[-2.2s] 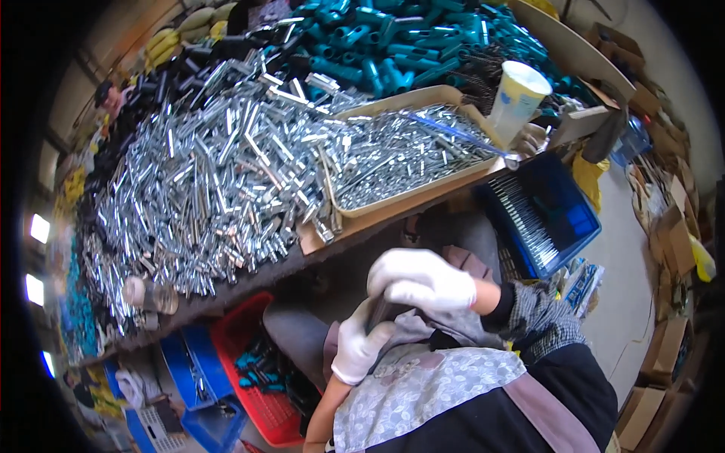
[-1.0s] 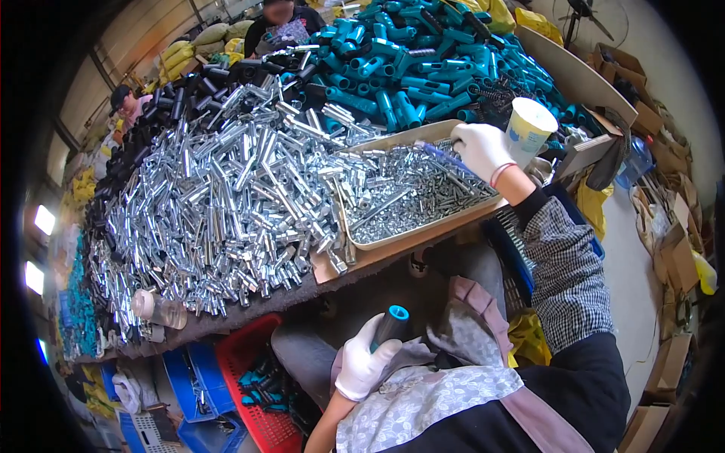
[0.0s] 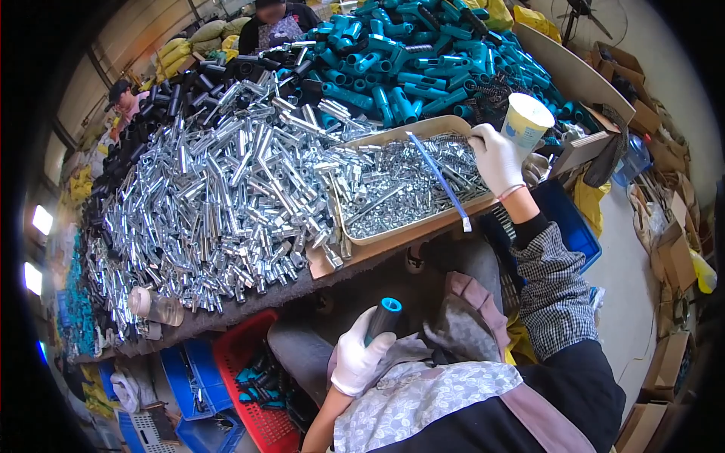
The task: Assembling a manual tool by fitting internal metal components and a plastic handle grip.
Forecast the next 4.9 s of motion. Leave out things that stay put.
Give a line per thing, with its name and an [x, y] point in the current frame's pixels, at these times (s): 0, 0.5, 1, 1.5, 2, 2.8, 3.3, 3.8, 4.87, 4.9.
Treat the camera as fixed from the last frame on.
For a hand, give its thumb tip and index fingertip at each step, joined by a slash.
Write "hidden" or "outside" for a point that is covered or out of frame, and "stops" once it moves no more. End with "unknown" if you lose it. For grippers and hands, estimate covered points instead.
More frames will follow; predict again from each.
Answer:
teal tube with black grip sleeve: [383, 320] [378, 314] [343, 303] [337, 311] [354, 314] [316, 285] [247, 257] [247, 255] [326, 346] [327, 344]
dark coil spring: hidden [401, 242] [377, 284] [375, 297] [380, 294] [327, 267] [232, 250] [227, 246] [325, 312] [326, 311]
left hand: [394, 333]/[380, 313] [386, 339]/[379, 303] [343, 324]/[352, 282] [329, 329]/[349, 295] [359, 332]/[362, 296] [327, 306]/[325, 277] [238, 255]/[260, 236] [247, 274]/[256, 233] [327, 368]/[337, 343] [329, 366]/[340, 347]
right hand: [470, 138]/[473, 136] [421, 233]/[417, 223] [391, 284]/[385, 274] [468, 188]/[466, 185] [394, 294]/[386, 282] [386, 17]/[392, 17] [404, 4]/outside [380, 34]/[389, 24] [400, 369]/[386, 334] [398, 373]/[384, 335]

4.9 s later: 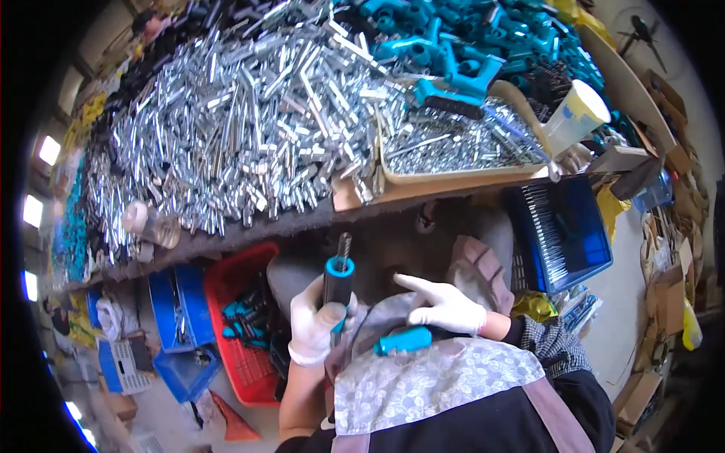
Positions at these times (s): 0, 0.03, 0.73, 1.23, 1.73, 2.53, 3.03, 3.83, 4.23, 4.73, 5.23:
teal tube with black grip sleeve: [338, 287] [340, 284] [351, 299] [365, 315] [381, 313] [381, 328] [361, 278] [429, 292] [422, 270] [414, 264] [419, 301]
dark coil spring: [344, 247] [346, 246] [377, 277] hidden hidden hidden hidden hidden hidden hidden hidden
teal pistol-grip handle: [404, 341] [404, 342] [428, 268] [429, 247] [440, 279] [436, 301] [430, 263] [461, 322] [455, 308] [488, 266] [488, 266]
steel barrel with nozzle: hidden hidden hidden hidden hidden hidden hidden [395, 244] [391, 231] [363, 249] [377, 280]
left hand: [338, 312]/[347, 286] [342, 309]/[350, 291] [358, 321]/[343, 284] [363, 325]/[371, 314] [374, 330]/[370, 305] [380, 330]/[379, 316] [353, 282]/[352, 267] [409, 241]/[402, 238] [344, 200]/[341, 189] [352, 247]/[340, 230] [361, 292]/[365, 249]
right hand: [408, 326]/[397, 286] [405, 331]/[394, 286] [419, 263]/[403, 255] [417, 306]/[397, 307] [445, 235]/[420, 212] [426, 255]/[405, 257] [403, 295]/[397, 293] [418, 266]/[402, 293] [405, 256]/[388, 243] [392, 278]/[385, 242] [404, 296]/[389, 302]

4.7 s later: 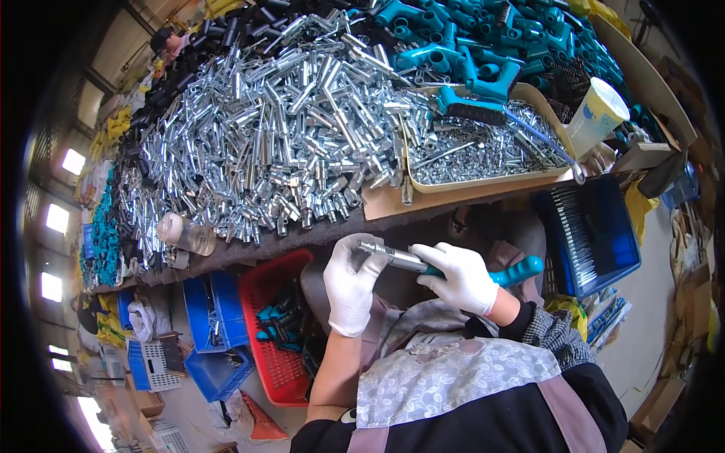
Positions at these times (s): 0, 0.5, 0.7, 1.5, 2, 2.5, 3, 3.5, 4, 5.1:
teal tube with black grip sleeve: [444, 271] [447, 307] [446, 280] [456, 280] [448, 289] [447, 288] [447, 290] [440, 271] hidden hidden
teal pistol-grip handle: [515, 273] [514, 273] [514, 274] [529, 268] [513, 269] [520, 265] [516, 265] [416, 313] [421, 309] hidden
steel barrel with nozzle: [394, 257] [406, 288] [402, 271] [402, 277] [410, 290] [405, 289] [411, 291] [471, 218] hidden hidden
left hand: [384, 255]/[371, 239] [391, 300]/[395, 258] [393, 277]/[380, 253] [382, 269]/[381, 270] [388, 306]/[395, 297] [388, 303]/[386, 281] [392, 307]/[398, 294] [411, 312]/[393, 256] [425, 319]/[419, 292] [428, 296]/[420, 290]
right hand: [422, 284]/[415, 249] [432, 303]/[418, 308] [419, 292]/[415, 274] [422, 288]/[422, 267] [426, 305]/[419, 285] [425, 304]/[419, 281] [426, 306]/[419, 285] [455, 247]/[438, 240] [419, 287]/[418, 287] [409, 270]/[406, 268]

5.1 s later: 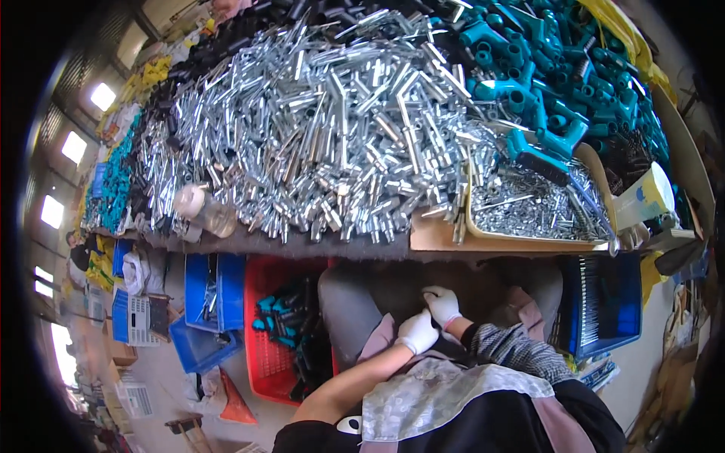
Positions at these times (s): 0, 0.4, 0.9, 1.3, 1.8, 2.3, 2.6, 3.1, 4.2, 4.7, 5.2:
teal pistol-grip handle: hidden hidden [218, 361] [280, 340] hidden hidden hidden hidden hidden hidden hidden
slotted steel tube: hidden hidden hidden hidden hidden hidden hidden [380, 121] [423, 312] [412, 319] [443, 319]
left hand: [439, 325]/[432, 317] [439, 324]/[436, 316] [222, 384]/[221, 365] [288, 345]/[274, 344] [285, 330]/[285, 329] [373, 249]/[375, 232] [427, 152]/[403, 124] [403, 152]/[389, 120] [399, 322]/[388, 287] [412, 320]/[389, 284] [427, 317]/[417, 282]
right hand: [425, 295]/[422, 292] [432, 288]/[427, 287] [464, 291]/[454, 293] [460, 298]/[454, 301] [430, 315]/[423, 315] [479, 176]/[470, 173] [478, 96]/[472, 96] [454, 70]/[459, 69] [479, 314]/[471, 316] [532, 212]/[542, 201] [466, 342]/[463, 324]

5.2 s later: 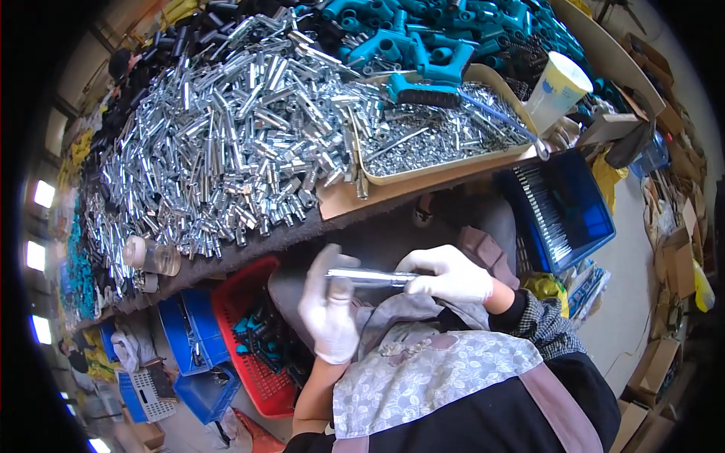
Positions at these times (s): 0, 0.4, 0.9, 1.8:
slotted steel tube: [372, 276] [396, 305] [416, 293] [396, 260]
thin steel plunger rod: hidden hidden [532, 188] [434, 260]
left hand: [345, 277]/[334, 250] [405, 314]/[405, 293] [408, 302]/[406, 291] [401, 280]/[390, 258]
right hand: [406, 292]/[401, 277] [404, 312]/[390, 273] [532, 189]/[531, 187] [450, 253]/[442, 244]

